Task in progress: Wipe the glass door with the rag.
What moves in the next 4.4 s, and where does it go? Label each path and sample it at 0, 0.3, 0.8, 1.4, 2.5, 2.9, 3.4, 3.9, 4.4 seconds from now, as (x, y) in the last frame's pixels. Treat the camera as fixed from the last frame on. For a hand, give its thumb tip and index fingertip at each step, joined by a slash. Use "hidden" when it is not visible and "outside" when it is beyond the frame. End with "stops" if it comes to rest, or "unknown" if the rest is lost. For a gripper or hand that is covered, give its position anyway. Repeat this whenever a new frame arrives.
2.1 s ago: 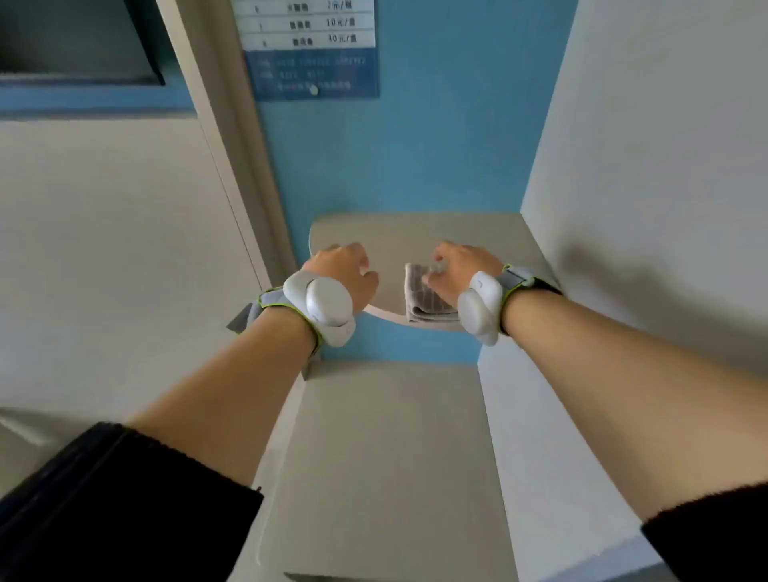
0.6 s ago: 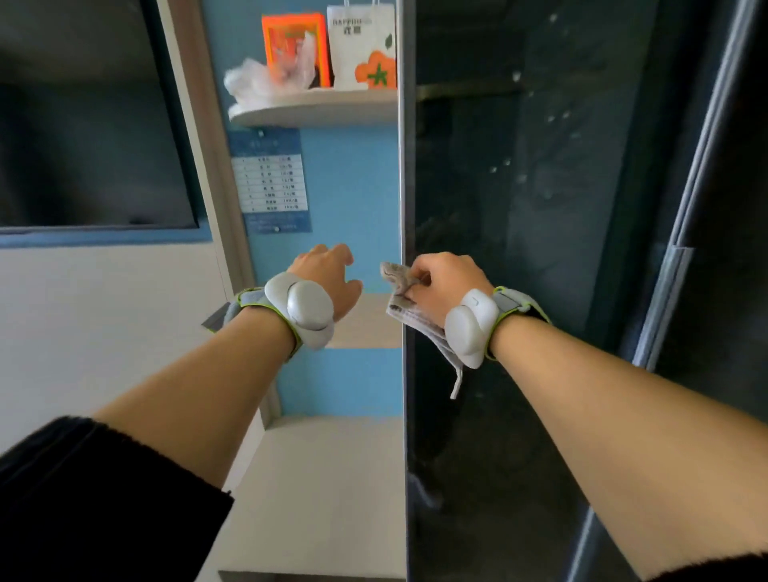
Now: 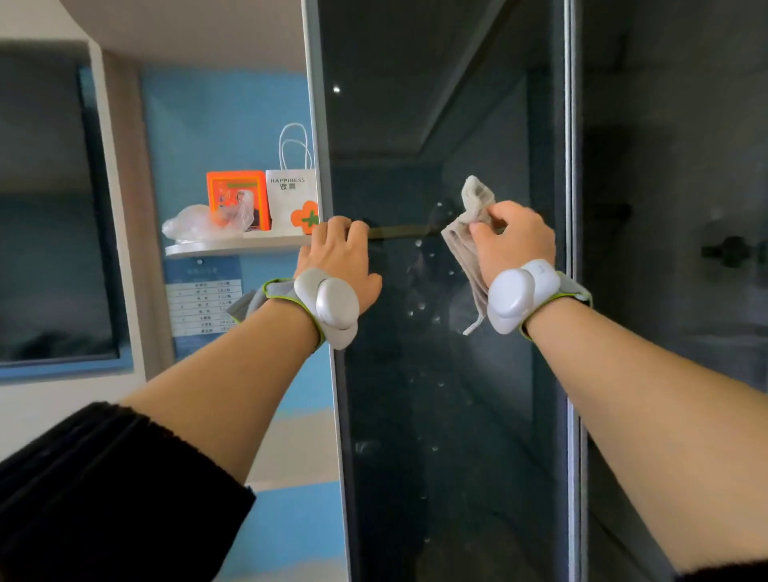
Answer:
grey striped rag: (472, 240) (471, 209) (457, 203) (469, 233) (481, 255) (439, 241) (423, 260) (515, 285) (459, 304)
left hand: (376, 268)/(363, 227) (392, 271)/(377, 205) (393, 277)/(379, 202) (383, 289)/(366, 224) (381, 323)/(364, 257) (381, 320)/(358, 241) (381, 322)/(360, 247) (390, 331)/(370, 264) (387, 341)/(369, 271)
right hand: (478, 217)/(478, 224) (479, 205)/(482, 184) (432, 231)/(439, 183) (439, 261)/(450, 208) (443, 278)/(468, 231) (402, 267)/(423, 215) (388, 289)/(401, 235) (475, 307)/(506, 259) (421, 328)/(444, 276)

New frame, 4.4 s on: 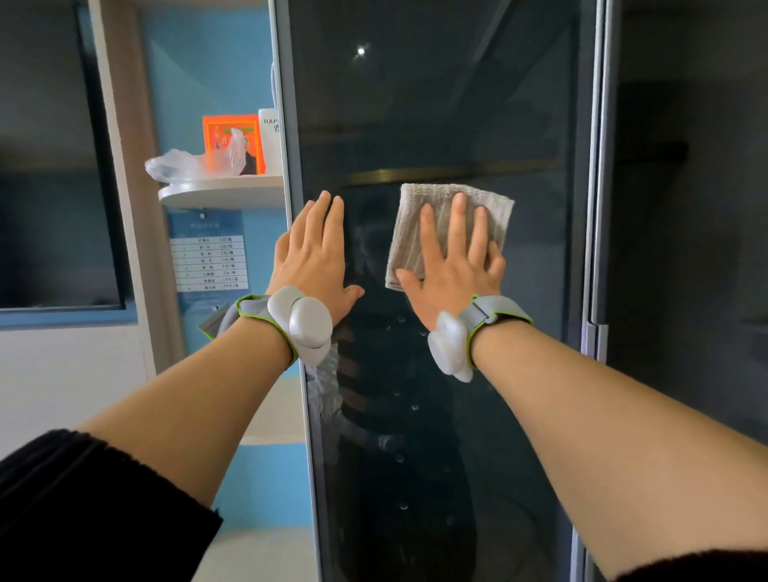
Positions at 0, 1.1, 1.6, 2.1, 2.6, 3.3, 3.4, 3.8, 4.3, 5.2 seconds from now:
grey striped rag: (448, 240) (450, 197) (459, 261) (448, 259) (444, 218) (442, 258) (440, 275) (474, 337) (480, 397) (447, 522)
left hand: (361, 283)/(337, 196) (363, 246)/(340, 181) (389, 282)/(375, 223) (423, 267)/(415, 225) (408, 238)/(402, 187) (403, 282)/(394, 229) (398, 300)/(388, 245) (366, 370)/(348, 320) (370, 444)/(352, 399) (365, 552)/(354, 513)
right hand: (402, 270)/(430, 205) (409, 228)/(434, 163) (421, 293)/(442, 231) (473, 265)/(463, 203) (433, 242)/(438, 181) (417, 279)/(440, 221) (410, 295)/(439, 239) (435, 357)/(474, 303) (445, 414)/(481, 365) (422, 541)/(443, 496)

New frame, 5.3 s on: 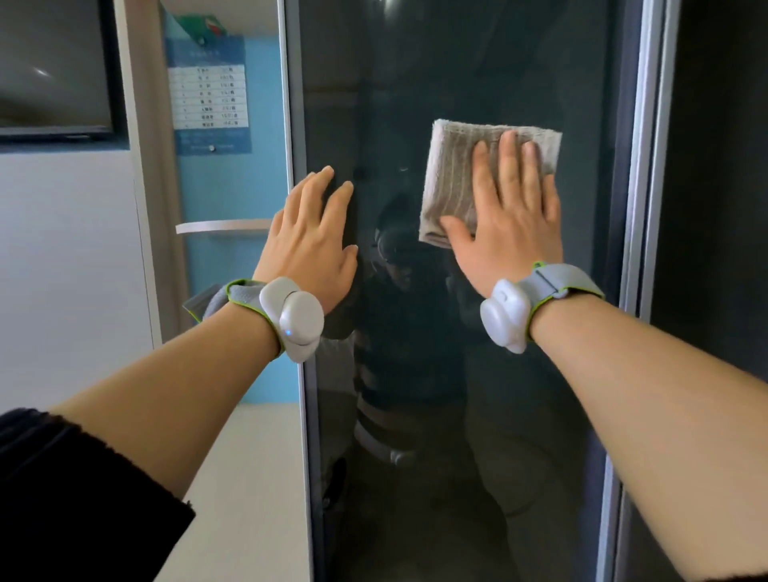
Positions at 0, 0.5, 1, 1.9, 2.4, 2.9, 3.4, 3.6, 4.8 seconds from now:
grey striped rag: (490, 187) (507, 240) (491, 267) (540, 324) (446, 402) (435, 455) (480, 464) (410, 466) (347, 492)
left hand: (354, 243)/(342, 184) (370, 284)/(361, 221) (369, 303)/(360, 240) (381, 366)/(369, 303) (379, 399)/(371, 339) (377, 435)/(374, 375) (358, 440)/(363, 382) (329, 445)/(333, 388) (365, 508)/(352, 467)
right hand: (448, 218)/(487, 144) (463, 267)/(507, 198) (453, 297)/(486, 227) (494, 347)/(548, 292) (425, 436)/(439, 370) (405, 488)/(426, 420) (446, 499)/(468, 429) (389, 508)/(397, 435) (459, 446)/(460, 394)

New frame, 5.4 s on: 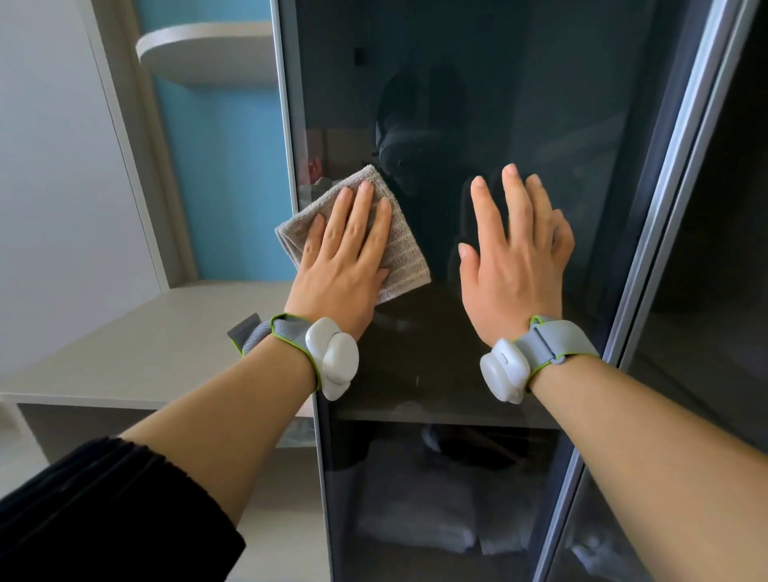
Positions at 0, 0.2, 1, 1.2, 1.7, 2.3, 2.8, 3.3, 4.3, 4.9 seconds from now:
grey striped rag: (354, 238) (359, 181) (370, 146) (341, 61) outside outside outside outside outside outside
left hand: (388, 265)/(379, 200) (399, 217)/(389, 140) (399, 200)/(423, 103) (376, 92)/outside (423, 31)/outside outside (478, 33)/outside outside outside outside
right hand: (471, 245)/(484, 182) (485, 192)/(506, 120) (501, 81)/outside (498, 76)/outside (521, 18)/outside outside outside outside outside outside

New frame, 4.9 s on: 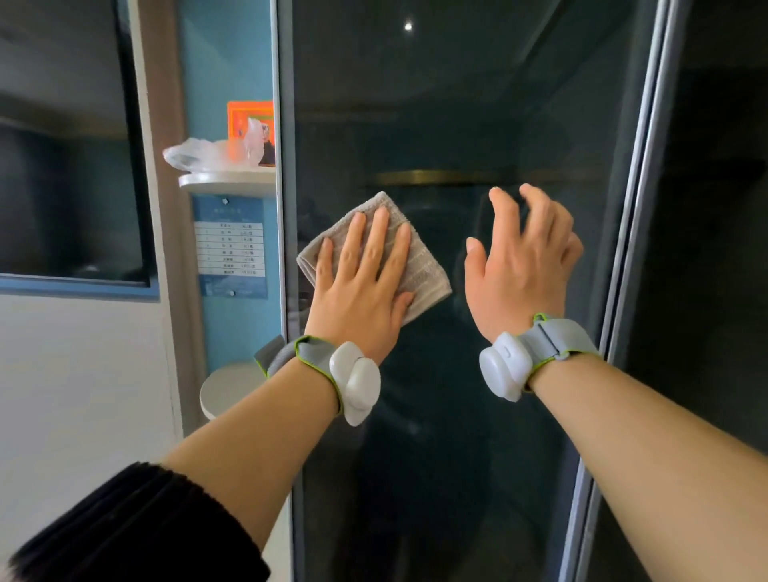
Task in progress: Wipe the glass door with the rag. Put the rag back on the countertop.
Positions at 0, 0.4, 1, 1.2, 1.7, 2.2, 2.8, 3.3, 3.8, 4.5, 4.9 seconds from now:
grey striped rag: (373, 262) (347, 231) (392, 193) (370, 160) (390, 221) (362, 229) (344, 342) (367, 364) (250, 323) (160, 323) (228, 369)
left hand: (412, 288)/(401, 225) (382, 256)/(369, 189) (427, 222)/(422, 155) (409, 186)/(393, 114) (424, 249)/(414, 177) (400, 259)/(387, 191) (379, 377)/(367, 313) (336, 329)/(333, 296) (213, 266)/(195, 269) (146, 287)/(133, 284) (212, 342)/(215, 340)
right hand: (477, 240)/(500, 195) (473, 238)/(499, 196) (497, 204)/(526, 160) (502, 180)/(532, 132) (483, 186)/(508, 134) (471, 212)/(498, 154) (460, 300)/(484, 246) (483, 310)/(506, 254) (334, 280)/(348, 241) (197, 321)/(203, 322) (259, 353)/(259, 360)

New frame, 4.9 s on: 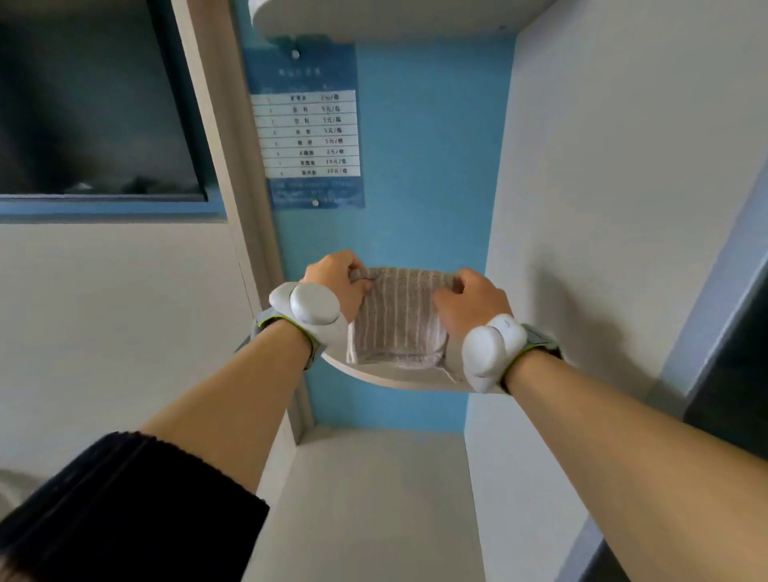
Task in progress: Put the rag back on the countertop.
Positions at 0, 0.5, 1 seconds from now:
grey striped rag: (400, 316) (421, 366) (422, 363)
left hand: (364, 277)/(363, 273) (395, 334)/(395, 312) (406, 365)/(404, 371)
right hand: (443, 290)/(453, 301) (452, 332)/(456, 316) (444, 380)/(433, 377)

